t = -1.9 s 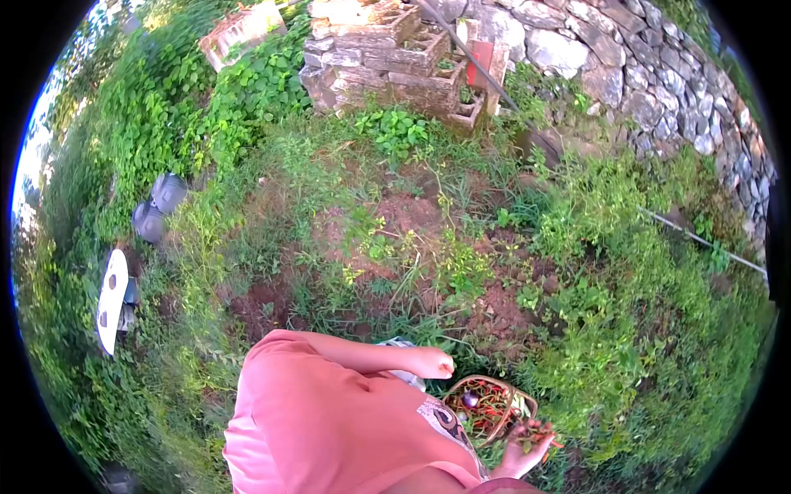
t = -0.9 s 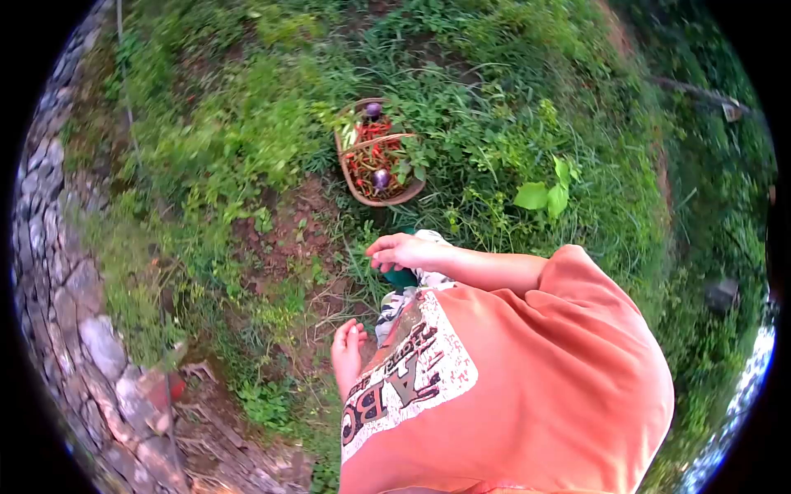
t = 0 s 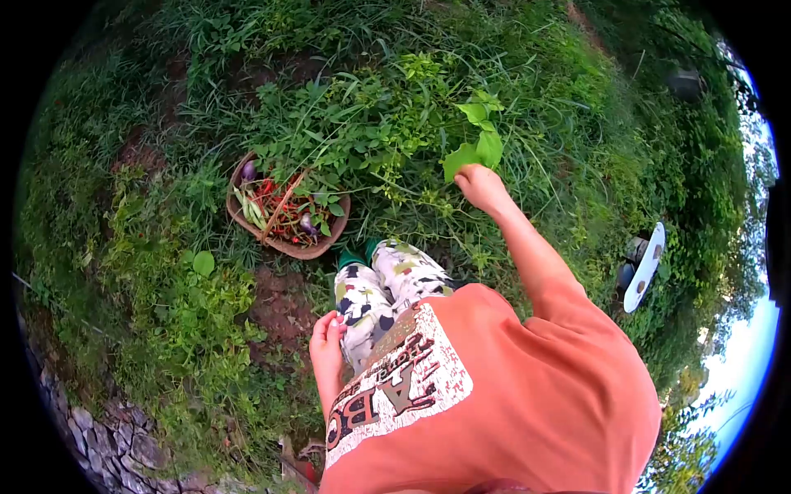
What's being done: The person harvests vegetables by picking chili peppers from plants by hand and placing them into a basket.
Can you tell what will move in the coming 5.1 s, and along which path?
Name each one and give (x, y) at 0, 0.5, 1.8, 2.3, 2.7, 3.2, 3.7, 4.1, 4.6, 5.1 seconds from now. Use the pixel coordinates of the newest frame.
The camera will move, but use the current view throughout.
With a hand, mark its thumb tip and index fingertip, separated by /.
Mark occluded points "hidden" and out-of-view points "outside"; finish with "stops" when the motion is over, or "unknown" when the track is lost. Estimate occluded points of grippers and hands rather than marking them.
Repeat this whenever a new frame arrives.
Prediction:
broad-leaved weed: (477, 140) (477, 140) (491, 167) (486, 176) (481, 187) (480, 194) (506, 145) (597, 141) (638, 268) (638, 432)
left hand: (333, 322)/(335, 314) (340, 309)/(343, 306) (345, 295)/(349, 297) (344, 289)/(349, 290) (339, 294)/(345, 294) (334, 298)/(340, 299) (340, 291)/(345, 290) (324, 310)/(327, 307) (422, 297)/(419, 294) (517, 277)/(511, 274)
right hand: (458, 178)/(460, 176) (485, 130)/(483, 128) (443, 133)/(442, 127) (434, 139)/(432, 133) (432, 150)/(429, 143) (434, 155)/(430, 149) (497, 113)/(499, 114) (615, 131)/(608, 124) (644, 261)/(638, 249) (620, 444)/(613, 451)

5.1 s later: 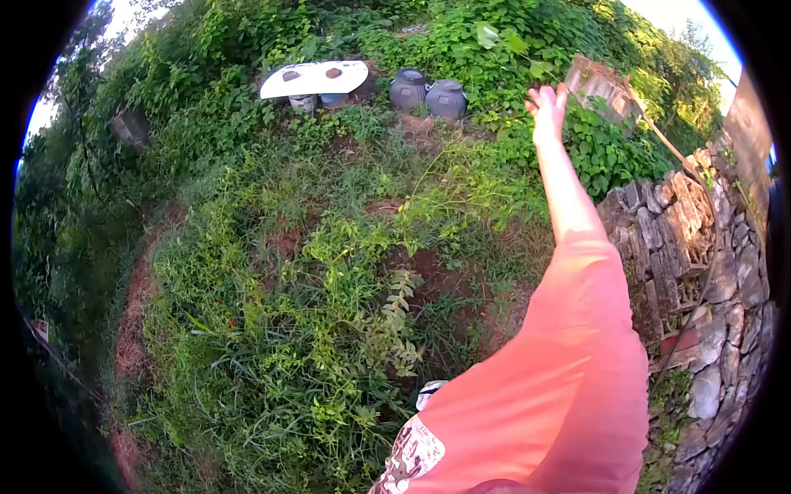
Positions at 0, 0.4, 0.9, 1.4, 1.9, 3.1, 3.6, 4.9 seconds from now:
red chili pepper: hidden hidden hidden hidden hidden hidden (303, 484) (340, 492)
left hand: (360, 447)/(362, 444) outside/(401, 493) outside outside outside outside stops
right hand: (549, 87)/(563, 87) (322, 362)/(314, 361) outside outside (314, 489)/(316, 488) (299, 476)/(293, 474) (298, 480)/(297, 479) (329, 489)/(331, 488)

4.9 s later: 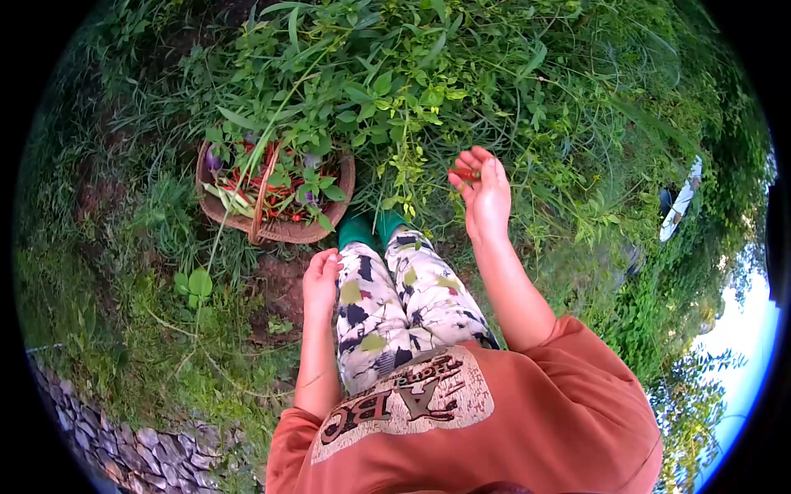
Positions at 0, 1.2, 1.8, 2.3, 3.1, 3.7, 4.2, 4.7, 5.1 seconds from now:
wicker basket of vegetables: (274, 188) (249, 190) (125, 183) (85, 153) (91, 132) stops
red chili pepper: hidden hidden hidden (130, 275) (130, 275) (128, 264) (126, 255) (109, 244) (93, 234)
left hand: (332, 256)/(336, 251) (319, 318)/(324, 310) (134, 276)/(128, 269) (88, 370)/(90, 360) (109, 398)/(109, 391) (120, 284)/(125, 287) (102, 302)/(106, 297) (103, 297)/(106, 293) (96, 350)/(101, 346)
right hand: (490, 160)/(474, 151) (236, 198)/(236, 201) (101, 214)/(105, 210) (44, 160)/(47, 161) (61, 130)/(64, 133) (62, 164)/(69, 162) (89, 277)/(91, 276) (96, 292)/(99, 285) (78, 277)/(79, 276)

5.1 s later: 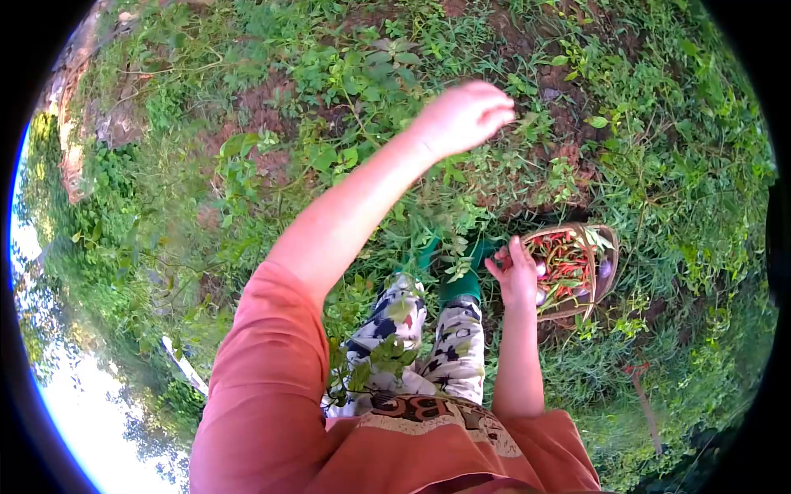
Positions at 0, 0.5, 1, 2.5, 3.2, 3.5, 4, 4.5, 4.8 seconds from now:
red chili pepper: (501, 256) (481, 284) (495, 200) hidden hidden hidden hidden hidden hidden
left hand: (499, 105)/(495, 91) (410, 94)/(401, 95) (403, 65)/(406, 69) (376, 70)/(370, 62) (375, 138)/(359, 142) (384, 163)/(376, 160) (456, 207)/(445, 201) (405, 287)/(394, 266) (384, 284)/(379, 259)
right hand: (519, 240)/(509, 249) (496, 255)/(481, 261) (517, 154)/(506, 148) (491, 131)/(503, 114) (527, 299)/(530, 290) (542, 294)/(546, 293) (561, 304)/(558, 302) (557, 375)/(561, 366) (591, 444)/(586, 430)

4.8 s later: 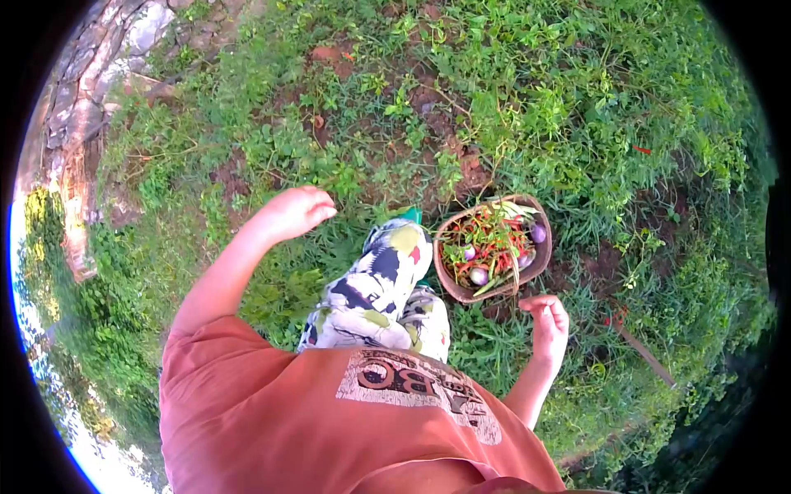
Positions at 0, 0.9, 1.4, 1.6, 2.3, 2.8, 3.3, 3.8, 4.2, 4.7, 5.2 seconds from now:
wicker basket of vegetables: (493, 248) (493, 248) (493, 248) (493, 248) (493, 248) (493, 248) (493, 248) (493, 248) (493, 248) (497, 254) (508, 273)
red chili pepper: (347, 56) (347, 56) (349, 50) (336, 55) hidden hidden (536, 334) (491, 335) hidden hidden hidden
left hand: (332, 215)/(329, 208) (329, 53)/(327, 57) (335, 48)/(336, 48) (329, 53)/(333, 51) (335, 72)/(335, 70) (479, 249)/(485, 249) (531, 312)/(534, 308) (523, 282)/(522, 278) (534, 283)/(533, 273) (506, 266)/(513, 256) (529, 286)/(528, 278)
right hand: (542, 309)/(533, 301) (318, 127)/(317, 123) (355, 92)/(352, 90) (360, 93)/(358, 92) (388, 113)/(383, 109) (501, 275)/(497, 259) (517, 335)/(521, 326) (483, 337)/(479, 333) (464, 360)/(464, 354) (428, 374)/(427, 368) (408, 381)/(408, 374)

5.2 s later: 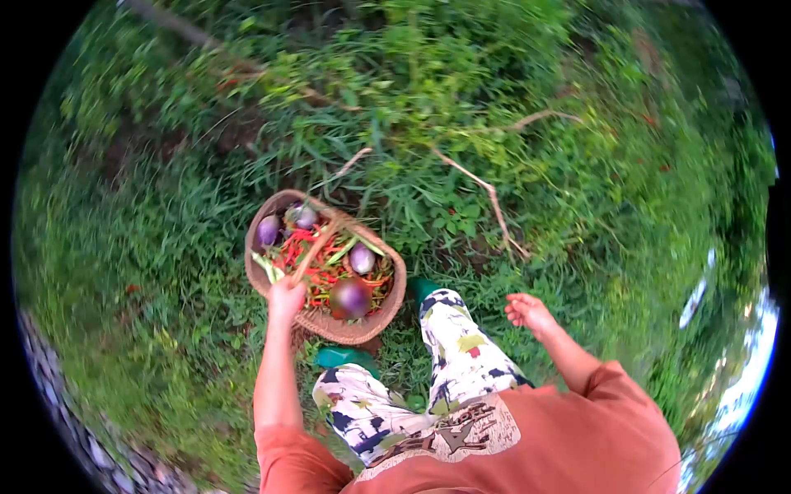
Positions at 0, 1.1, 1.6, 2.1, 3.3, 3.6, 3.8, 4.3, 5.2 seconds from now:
wicker basket of vegetables: (325, 267) (244, 207) stops
red chili pepper: hidden hidden hidden (624, 179) hidden hidden (569, 308) (428, 293) (391, 290)
left hand: (304, 284)/(300, 285) (225, 231)/(215, 234) (347, 295)/(339, 281) (439, 340)/(436, 334) (447, 345)/(443, 342) (457, 340)/(454, 336) (471, 331)/(469, 325) (429, 298)/(430, 291) (389, 301)/(388, 295)
right hand: (514, 305)/(508, 300) (538, 316)/(533, 312) (626, 257)/(619, 254) (639, 184)/(632, 177) (678, 225)/(672, 215) (645, 235)/(641, 230) (569, 299)/(564, 296) (436, 290)/(429, 283) (401, 286)/(392, 276)

